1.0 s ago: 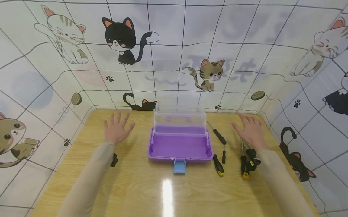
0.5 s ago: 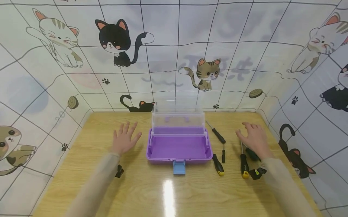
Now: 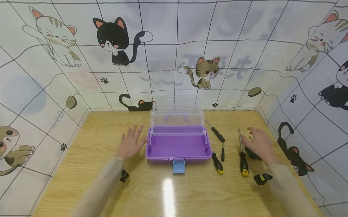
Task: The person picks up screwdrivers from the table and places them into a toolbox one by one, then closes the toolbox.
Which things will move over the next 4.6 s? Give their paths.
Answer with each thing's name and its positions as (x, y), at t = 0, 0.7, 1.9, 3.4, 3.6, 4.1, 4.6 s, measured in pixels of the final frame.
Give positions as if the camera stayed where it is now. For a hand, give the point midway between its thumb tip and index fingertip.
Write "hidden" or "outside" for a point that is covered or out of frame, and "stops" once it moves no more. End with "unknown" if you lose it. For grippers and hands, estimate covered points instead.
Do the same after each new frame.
long black and yellow screwdriver: (243, 157) (243, 157) (242, 157) (242, 152) (242, 150) (242, 146) (240, 142)
right hand: (247, 133) (251, 143) (244, 157) (245, 155) (245, 152) (245, 149) (244, 145)

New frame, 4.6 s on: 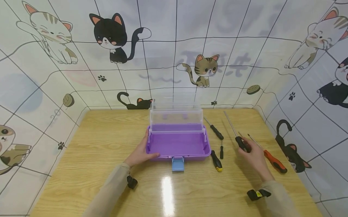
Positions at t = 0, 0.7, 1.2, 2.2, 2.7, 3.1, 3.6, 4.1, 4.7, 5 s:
long black and yellow screwdriver: (239, 140) (237, 135) (234, 132) (224, 130) (218, 131) (214, 134) (209, 136) (203, 139) (196, 144) (192, 146)
right hand: (243, 143) (241, 138) (237, 135) (229, 133) (223, 136) (219, 137) (213, 139) (208, 143) (202, 147) (198, 150)

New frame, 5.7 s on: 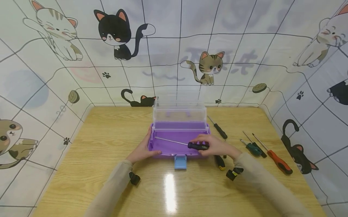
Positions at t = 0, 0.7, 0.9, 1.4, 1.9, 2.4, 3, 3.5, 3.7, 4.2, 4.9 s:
right hand: (197, 148) (193, 146) (193, 146) (193, 148) (195, 142) (202, 139) (212, 137) (221, 135) (224, 134) (236, 133) (254, 134)

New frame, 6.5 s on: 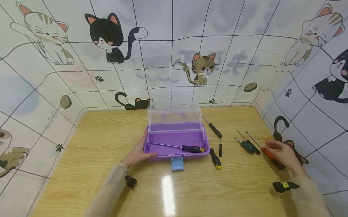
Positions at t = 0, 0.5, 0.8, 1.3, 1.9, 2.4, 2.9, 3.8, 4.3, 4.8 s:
orange-handled screwdriver: (265, 151) (265, 151) (266, 151) (266, 151) (266, 148) (259, 142) (250, 138) (238, 134) (230, 134) (224, 134)
right hand: (268, 145) (270, 150) (270, 152) (271, 153) (271, 151) (264, 145) (255, 140) (244, 136) (236, 136) (229, 137)

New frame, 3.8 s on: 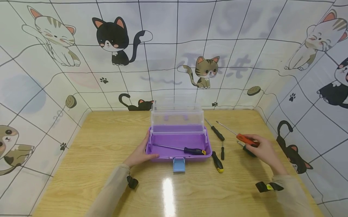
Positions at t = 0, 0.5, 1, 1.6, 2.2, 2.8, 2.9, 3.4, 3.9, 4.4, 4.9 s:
orange-handled screwdriver: (241, 137) (232, 137) (226, 137) (215, 139) (207, 139) (200, 141) (198, 141) (194, 140) (188, 140) (182, 145) (180, 149)
right hand: (247, 140) (238, 139) (232, 139) (222, 141) (213, 142) (206, 143) (205, 143) (200, 142) (194, 142) (187, 146) (185, 150)

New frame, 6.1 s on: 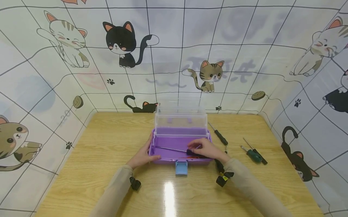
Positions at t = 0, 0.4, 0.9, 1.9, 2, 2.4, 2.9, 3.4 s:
right hand: (192, 149) (198, 145) (206, 142) (221, 145) (222, 146) (223, 151) (222, 156) (221, 162)

